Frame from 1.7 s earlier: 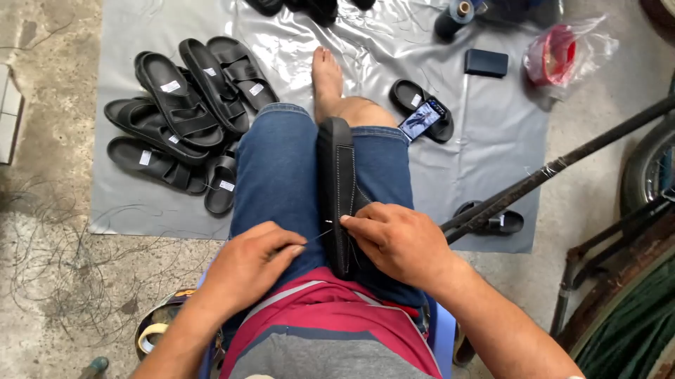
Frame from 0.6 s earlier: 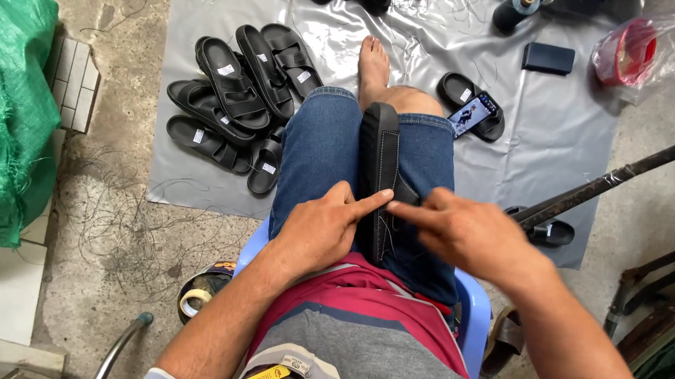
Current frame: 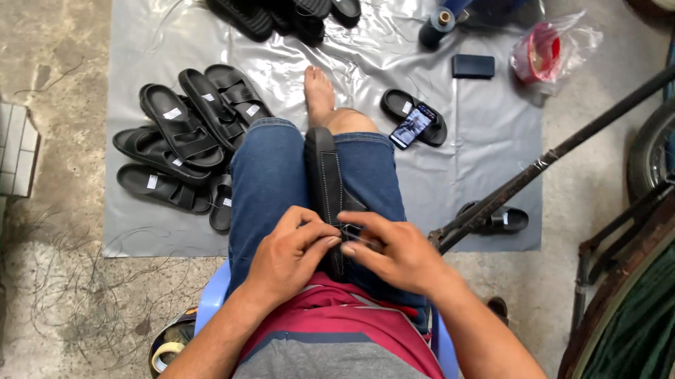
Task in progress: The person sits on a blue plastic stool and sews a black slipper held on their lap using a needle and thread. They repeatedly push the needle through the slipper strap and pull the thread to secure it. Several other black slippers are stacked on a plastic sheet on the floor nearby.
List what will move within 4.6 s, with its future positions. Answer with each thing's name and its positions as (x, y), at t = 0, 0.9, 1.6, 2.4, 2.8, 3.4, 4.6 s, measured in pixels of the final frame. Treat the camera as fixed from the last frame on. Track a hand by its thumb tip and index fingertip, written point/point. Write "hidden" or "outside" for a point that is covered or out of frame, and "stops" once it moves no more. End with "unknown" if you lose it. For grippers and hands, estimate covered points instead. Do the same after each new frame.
sewing awl needle: (356, 240) (456, 221) (362, 225) (354, 215) (367, 244) (337, 222) (343, 220)
thin sewing thread: (344, 233) (350, 236) (337, 239) (341, 235) (284, 236) (335, 238) (346, 239)
left hand: (333, 239)/(337, 234) (332, 263)/(332, 255) (297, 250)/(304, 232) (306, 242)/(316, 221) (222, 215)/(240, 223) (317, 244)/(306, 192) (330, 244)/(319, 194)
right hand: (347, 251)/(340, 218) (446, 213)/(444, 215) (350, 226)/(350, 223) (334, 214)/(334, 210) (348, 251)/(347, 245) (362, 229)/(339, 221) (370, 231)/(343, 221)

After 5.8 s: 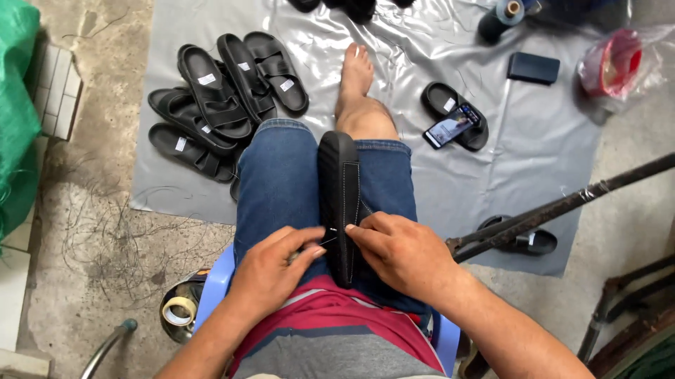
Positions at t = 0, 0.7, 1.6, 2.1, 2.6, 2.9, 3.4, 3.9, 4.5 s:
sewing awl needle: (344, 231) (340, 230) (389, 260) (359, 248) (546, 212) (369, 236) (372, 221) (373, 231) (351, 226)
thin sewing thread: (327, 241) (321, 232) (357, 238) (349, 240) (361, 240) (347, 244) (353, 242) (325, 235) (319, 233)
left hand: (320, 252)/(325, 234) (308, 234)/(309, 215) (341, 247)/(349, 240) (339, 260)/(345, 257) (332, 260)/(339, 254) (307, 246)/(318, 225) (317, 279)/(321, 236) (308, 250)/(321, 231) (330, 248)/(323, 195)
right hand: (359, 243)/(348, 228) (358, 245)/(346, 235) (372, 277)/(373, 210) (358, 252)/(362, 246) (534, 181)/(553, 170) (368, 233)/(367, 229) (355, 218)/(354, 214) (357, 229)/(356, 222) (378, 237)/(351, 226)

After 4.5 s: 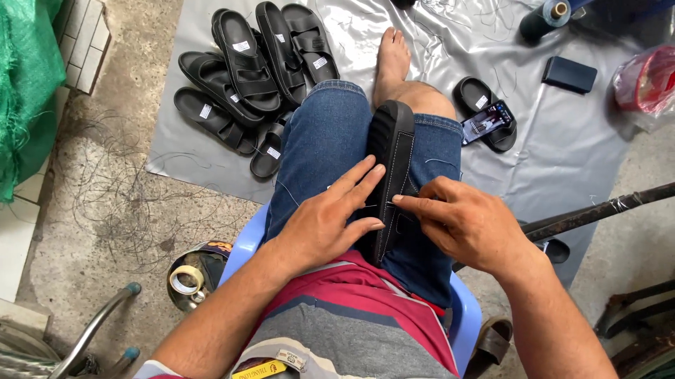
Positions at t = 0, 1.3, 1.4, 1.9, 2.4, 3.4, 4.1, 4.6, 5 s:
sewing awl needle: (399, 204) (399, 205) (399, 206) (395, 205) (389, 200) (457, 196) (420, 213) (400, 210) (622, 202)
thin sewing thread: (373, 205) hidden hidden hidden (355, 217) (410, 207) (404, 205) (393, 211) (404, 214)
left hand: (380, 223)/(384, 166) (386, 224)/(387, 168) (384, 224)/(385, 167) (383, 220)/(383, 165) (322, 233)/(325, 231) (366, 210)/(393, 179) (392, 208)/(398, 205) (384, 226)/(389, 221) (378, 227)/(384, 222)
right hand: (426, 218)/(399, 204) (416, 217)/(397, 205) (414, 218)/(399, 207) (399, 208)/(393, 201) (403, 212)/(396, 197) (470, 218)/(439, 180) (407, 218)/(402, 193) (404, 217)/(408, 212) (669, 187)/(643, 183)

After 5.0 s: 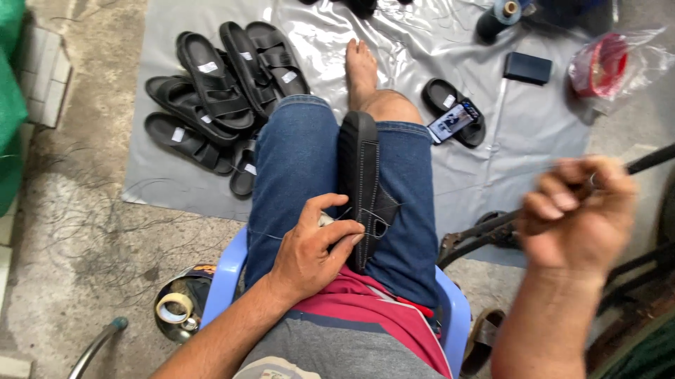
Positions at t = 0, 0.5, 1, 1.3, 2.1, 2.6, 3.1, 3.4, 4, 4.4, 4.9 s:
sewing awl needle: (575, 189) (391, 209) (392, 203) (394, 207) (371, 202) (370, 206) (374, 206) (370, 208) (359, 201) stops
thin sewing thread: (378, 221) (366, 222) (373, 213) (370, 214) (336, 205) (345, 212) (345, 211) (344, 211) (344, 210) (344, 216) (341, 201)
left hand: (355, 236)/(359, 231) (327, 224)/(335, 211) (337, 242)/(358, 225) (341, 218)/(351, 201) (338, 209)/(338, 163) (352, 225)/(349, 172) (358, 225)/(354, 174) (356, 227)/(350, 175) (331, 219)/(341, 201) (316, 246)/(318, 248) (341, 216)/(339, 192)
right hand: (613, 172)/(590, 170) (383, 209)/(383, 205) (373, 198)/(372, 193) (375, 203)/(373, 200) (394, 210)/(376, 199) (397, 213)/(371, 202) (389, 212)/(369, 204) (384, 215)/(373, 208) (374, 212)/(368, 200) (378, 216)/(366, 199) (375, 216)/(360, 200)

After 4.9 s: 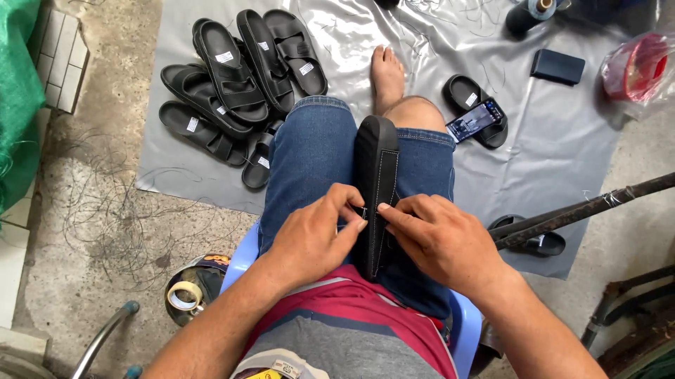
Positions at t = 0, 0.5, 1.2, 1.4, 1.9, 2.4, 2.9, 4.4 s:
black slipper with white stitching: (376, 195) (380, 197) (388, 200) (383, 199) (383, 201) (382, 200) stops
sewing awl needle: (376, 210) (436, 220) (404, 228) (401, 220) (615, 192) (416, 213) (419, 211) (390, 213)
thin sewing thread: (361, 212) (401, 221) (391, 227) (385, 236) (390, 235) (370, 225) (373, 219) hidden
left hand: (360, 226)/(359, 202) (379, 236)/(384, 195) (377, 244)/(381, 244) (378, 256)/(379, 249) (357, 249)/(367, 241) (355, 252)/(361, 250) (370, 236)/(376, 199) (375, 235)/(370, 213)
right hand: (395, 227)/(380, 211) (454, 241)/(421, 199) (398, 240)/(403, 240) (399, 228)/(405, 218) (598, 157)/(604, 160) (397, 207)/(397, 202) (398, 206)/(398, 199) (419, 223)/(389, 209)

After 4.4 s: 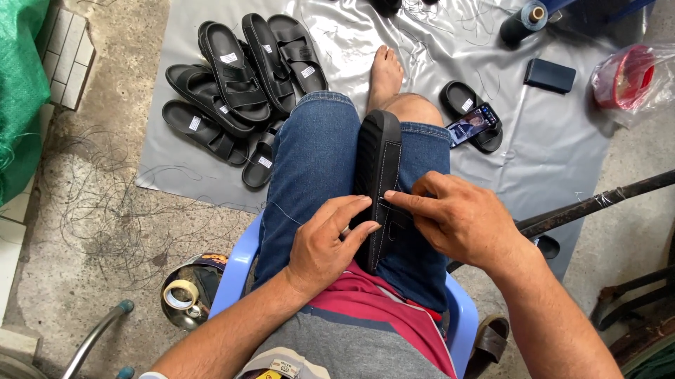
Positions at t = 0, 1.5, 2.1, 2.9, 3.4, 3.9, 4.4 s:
black slipper with white stitching: (378, 188) (379, 184) (390, 189) (386, 191) (388, 188) (393, 187) (397, 188)
sewing awl needle: (389, 201) (383, 197) (393, 199) (469, 197) (429, 222) (437, 215) (440, 217)
left hand: (375, 222)/(370, 200) (375, 229)/(375, 204) (351, 223)/(356, 227) (361, 207)/(389, 181) (397, 208)/(402, 199) (395, 218)/(405, 202) (396, 207)/(406, 204)
right hand: (418, 211)/(388, 197) (397, 208)/(390, 197) (407, 217)/(397, 197) (487, 219)/(457, 190) (437, 237)/(422, 193) (410, 211)/(402, 212) (414, 203)/(407, 194)

